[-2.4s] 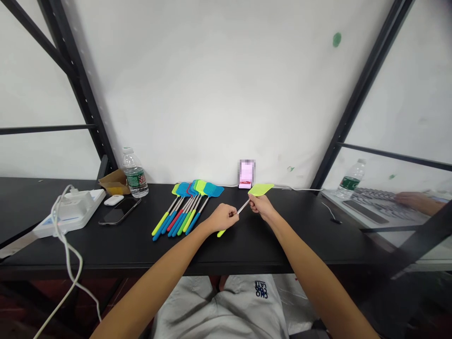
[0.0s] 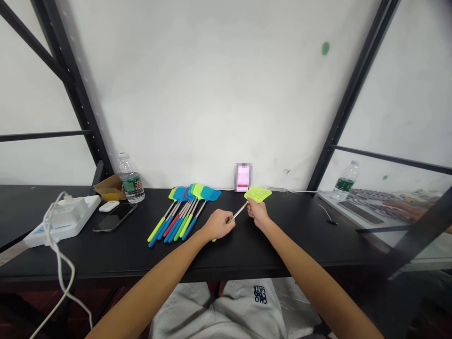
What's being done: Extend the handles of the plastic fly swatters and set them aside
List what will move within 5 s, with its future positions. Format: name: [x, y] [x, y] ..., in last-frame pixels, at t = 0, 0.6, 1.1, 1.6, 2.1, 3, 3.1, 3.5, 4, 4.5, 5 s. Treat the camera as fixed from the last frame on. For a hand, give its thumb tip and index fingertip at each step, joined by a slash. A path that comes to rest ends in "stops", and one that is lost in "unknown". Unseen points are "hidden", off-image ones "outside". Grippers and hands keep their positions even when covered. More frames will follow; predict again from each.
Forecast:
lime green fly swatter: [254, 194] [245, 191] [245, 192] [223, 194] [215, 195] [209, 195] [209, 194] [202, 193] [199, 191] [198, 191] [188, 191]
bunch of colorful fly swatters: [181, 212] [181, 212] [181, 212] [181, 212] [181, 212] [176, 212] [176, 212] [178, 211] [175, 211] [173, 211] [166, 214]
lime green handle grip: [215, 238] [213, 236] [214, 237] [205, 230] [198, 233] [194, 229] [193, 228] [192, 226] [187, 226] [186, 226] [182, 226]
left hand: [233, 222]/[229, 227] [228, 218]/[223, 222] [229, 217]/[221, 223] [215, 213]/[210, 220] [208, 213]/[205, 212] [203, 210]/[194, 201] [203, 210]/[190, 198] [200, 207]/[178, 200] [197, 207]/[176, 201] [195, 208]/[177, 200] [188, 206]/[169, 200]

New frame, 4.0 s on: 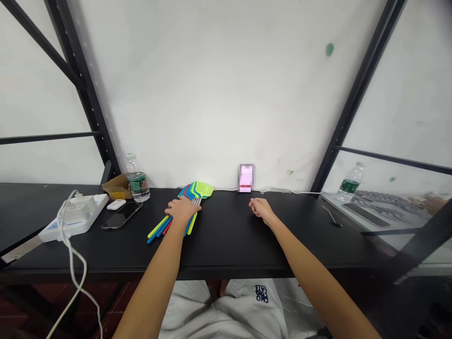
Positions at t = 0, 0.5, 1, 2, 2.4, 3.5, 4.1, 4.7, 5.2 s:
lime green fly swatter: [203, 191] [202, 191] [193, 191] [192, 189] [199, 185] [254, 197] [261, 193] [266, 193] [269, 192]
left hand: [201, 207]/[181, 200] [199, 207]/[181, 199] [192, 206]/[174, 199] [190, 204]/[186, 202] [196, 201]/[193, 202] [232, 212]/[229, 212] [232, 212]/[228, 215] stops
right hand: [251, 199]/[251, 206] [250, 200]/[251, 206] [250, 200]/[250, 206] [249, 201]/[249, 207] [249, 201]/[248, 208] [243, 198]/[243, 207] [250, 193]/[249, 200] [255, 191]/[256, 198] [259, 191]/[259, 198]

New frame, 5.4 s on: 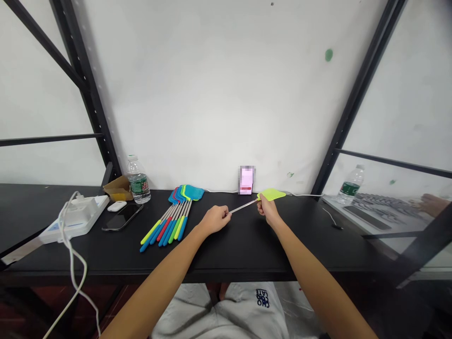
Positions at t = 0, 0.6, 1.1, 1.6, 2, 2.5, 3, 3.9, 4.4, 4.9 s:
lime green fly swatter: [269, 194] [270, 194] [273, 193] [262, 194] [256, 196] [255, 195] [270, 195] [253, 202] stops
left hand: [230, 215]/[227, 219] [229, 216]/[228, 218] [224, 212]/[222, 215] [250, 212]/[245, 213] [248, 211]/[248, 214] [248, 210]/[249, 215] [246, 209]/[246, 216] [242, 217]/[240, 219] stops
right hand: [258, 193]/[259, 201] [260, 193]/[259, 200] [263, 193]/[261, 199] [252, 195]/[252, 203] [246, 201]/[252, 208] [246, 200]/[253, 208] [262, 200]/[265, 205] [258, 205]/[261, 211] [264, 204]/[265, 213] [261, 207]/[262, 213]

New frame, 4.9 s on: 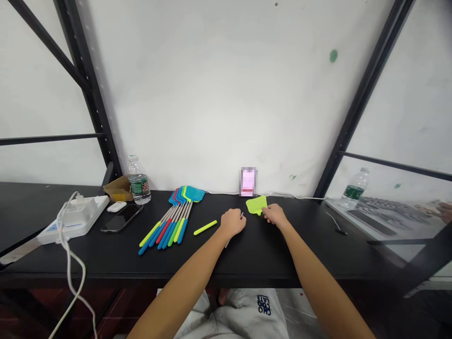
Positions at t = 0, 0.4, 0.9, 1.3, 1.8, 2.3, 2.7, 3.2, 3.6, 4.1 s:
lime green fly swatter: [256, 205] [245, 210] [248, 214] [247, 208] [250, 202] [251, 199] [254, 195] [254, 196] stops
right hand: [263, 210]/[264, 216] [251, 216]/[257, 220] [254, 224]/[256, 226] [248, 218]/[252, 224] [250, 209]/[252, 216] [250, 207]/[252, 215] [253, 203]/[254, 211] [253, 204]/[255, 212] [253, 206]/[255, 213] [249, 205]/[252, 216]

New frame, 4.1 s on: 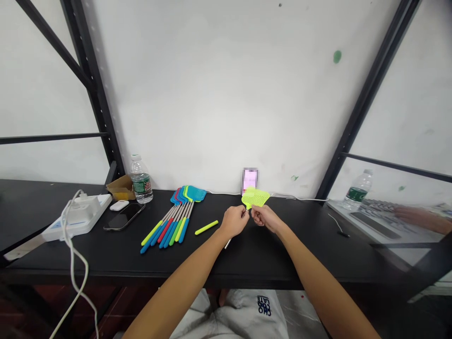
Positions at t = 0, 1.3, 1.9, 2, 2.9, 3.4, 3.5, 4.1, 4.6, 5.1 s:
lime green fly swatter: [253, 199] [285, 197] [282, 198] [282, 197] [276, 197] [275, 197] [275, 197] [265, 200] [263, 202] [273, 199]
lime green handle grip: [207, 227] [207, 227] [206, 228] [207, 228] [226, 219] [226, 219] [225, 219] [229, 222] stops
left hand: [247, 212]/[246, 219] [237, 207]/[234, 211] [217, 223]/[212, 221] [215, 225]/[212, 223] [228, 219]/[226, 220] [229, 220]/[228, 221] [228, 220]/[228, 221] [233, 222]/[231, 225] [236, 222]/[231, 229] [235, 222]/[229, 229]
right hand: [250, 206]/[253, 216] [270, 195]/[276, 204] [266, 198]/[272, 206] [266, 198]/[271, 206] [261, 197]/[265, 208] [260, 198]/[264, 209] [259, 198]/[263, 209] [251, 202]/[255, 214] [249, 204]/[254, 213] [260, 202]/[266, 207]

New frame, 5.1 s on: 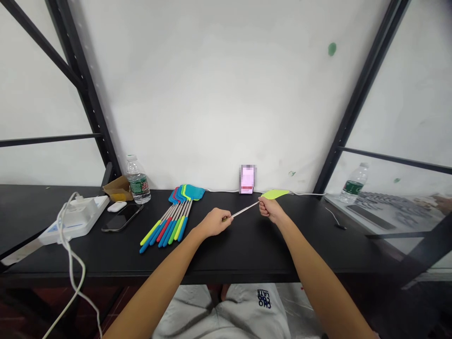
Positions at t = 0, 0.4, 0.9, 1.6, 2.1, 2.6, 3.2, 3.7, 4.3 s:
lime green fly swatter: [270, 195] [280, 193] [268, 194] [277, 196] [279, 195] [262, 197] [261, 196] [259, 194] [256, 194]
lime green handle grip: [227, 218] [225, 217] [205, 211] [220, 213] hidden hidden hidden hidden [239, 234]
left hand: [233, 219]/[228, 226] [229, 217]/[226, 222] [217, 208]/[217, 211] [224, 212]/[224, 215] [225, 212]/[225, 217] [230, 213]/[232, 216] [232, 213]/[232, 217] [234, 211]/[233, 214] [191, 203]/[172, 197]
right hand: [258, 198]/[264, 203] [267, 194]/[273, 201] [271, 195]/[273, 196] [266, 193]/[269, 200] [268, 194]/[273, 202] [249, 198]/[252, 209] [245, 198]/[249, 209] [244, 199]/[246, 208] [246, 206]/[251, 213]

